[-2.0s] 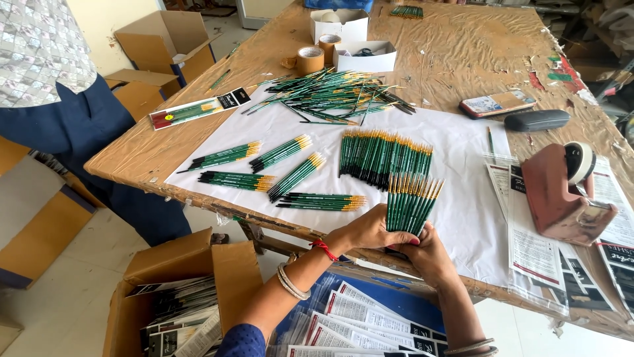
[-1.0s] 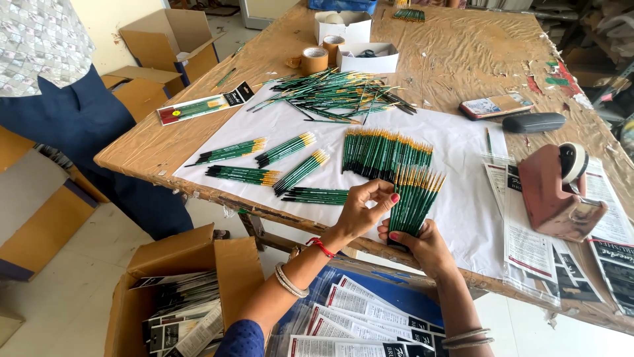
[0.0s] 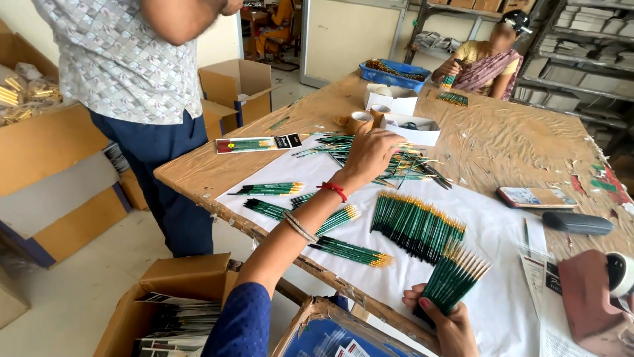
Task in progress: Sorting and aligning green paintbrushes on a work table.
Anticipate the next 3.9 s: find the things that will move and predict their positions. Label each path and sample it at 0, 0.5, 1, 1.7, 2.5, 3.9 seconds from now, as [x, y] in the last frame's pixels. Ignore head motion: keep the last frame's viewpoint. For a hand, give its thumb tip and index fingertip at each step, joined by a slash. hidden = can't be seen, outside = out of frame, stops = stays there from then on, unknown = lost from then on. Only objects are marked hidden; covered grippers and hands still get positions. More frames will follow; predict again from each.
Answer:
small bunch of green paintbrushes: hidden hidden hidden hidden [428, 247] [439, 258]
left hand: [396, 150]/[405, 147] [469, 284]/[474, 274] [460, 276]/[469, 271] [465, 279]/[476, 273] [429, 237]/[437, 239] [466, 277]/[463, 272]

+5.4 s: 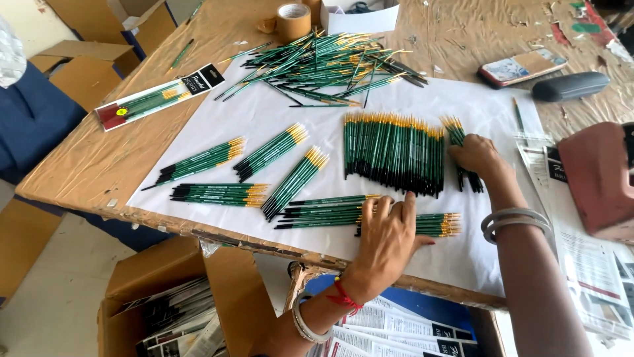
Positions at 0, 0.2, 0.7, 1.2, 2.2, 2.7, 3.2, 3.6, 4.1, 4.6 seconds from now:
large bunch of green paintbrushes: [463, 155] [497, 151] [478, 214] [455, 206] [453, 208] [456, 207] [454, 220] [448, 208] stops
small bunch of green paintbrushes: [412, 225] [417, 222] [361, 215] stops
few green paintbrushes: hidden hidden hidden hidden hidden hidden [501, 189] [391, 126] [403, 189] [411, 193]
left hand: [435, 244]/[410, 192] [432, 234]/[412, 195] [446, 204]/[471, 193] [468, 252]/[468, 239] [467, 255]/[478, 235] [473, 255]/[468, 242] [485, 220]/[487, 212] [429, 130]/[435, 134] [438, 201]/[431, 204] [452, 210]/[437, 204]
right hand: [452, 149]/[465, 153] [484, 146]/[490, 150] [451, 229]/[439, 227] [427, 236]/[424, 231] [429, 241]/[430, 223] [428, 240]/[426, 226] [425, 243]/[417, 235] [423, 244]/[414, 230] stops

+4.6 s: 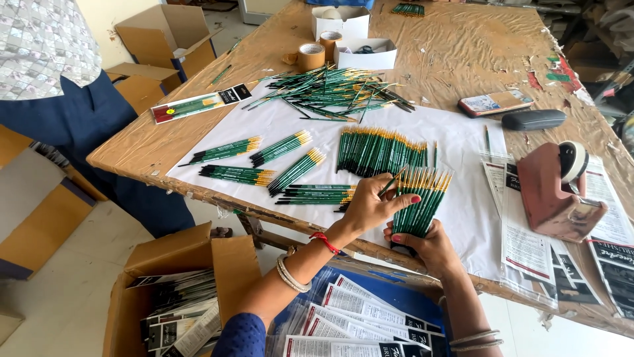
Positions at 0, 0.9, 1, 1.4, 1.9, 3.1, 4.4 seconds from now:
few green paintbrushes: [385, 188] [395, 184] [396, 185] [395, 189] [391, 192] [398, 182] [376, 174]
left hand: [415, 201]/[406, 198] [427, 205]/[429, 188] [426, 203]/[429, 189] [422, 202]/[427, 191] [413, 210]/[419, 192] [434, 202]/[431, 197] [405, 191]/[402, 185]

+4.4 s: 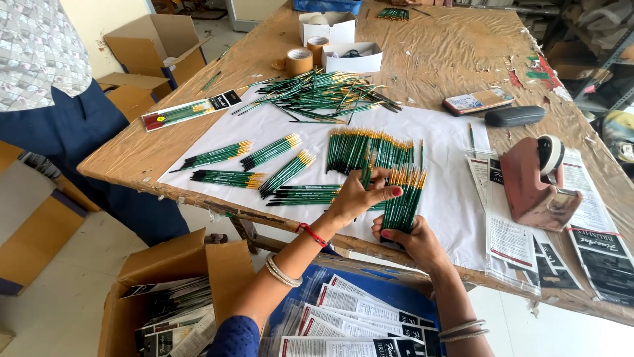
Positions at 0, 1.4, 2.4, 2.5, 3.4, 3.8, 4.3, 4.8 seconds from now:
large bunch of green paintbrushes: [402, 205] [403, 206] [401, 206] [404, 202] [422, 209] [419, 205] [422, 204] [418, 200]
few green paintbrushes: [367, 174] [389, 180] [382, 178] [351, 164] hidden hidden hidden hidden
left hand: [396, 189]/[392, 183] [416, 196]/[419, 194] [415, 198]/[420, 186] [390, 172]/[397, 160] [362, 104]/[364, 84] [407, 192]/[407, 191] [389, 170]/[397, 173] [407, 182]/[407, 184]
right hand: [383, 232]/[376, 224] [383, 232]/[377, 221] [383, 232]/[376, 222] [384, 231]/[377, 221] [398, 227]/[393, 221] [397, 226]/[390, 220] [397, 222]/[388, 211] [394, 221]/[387, 213]

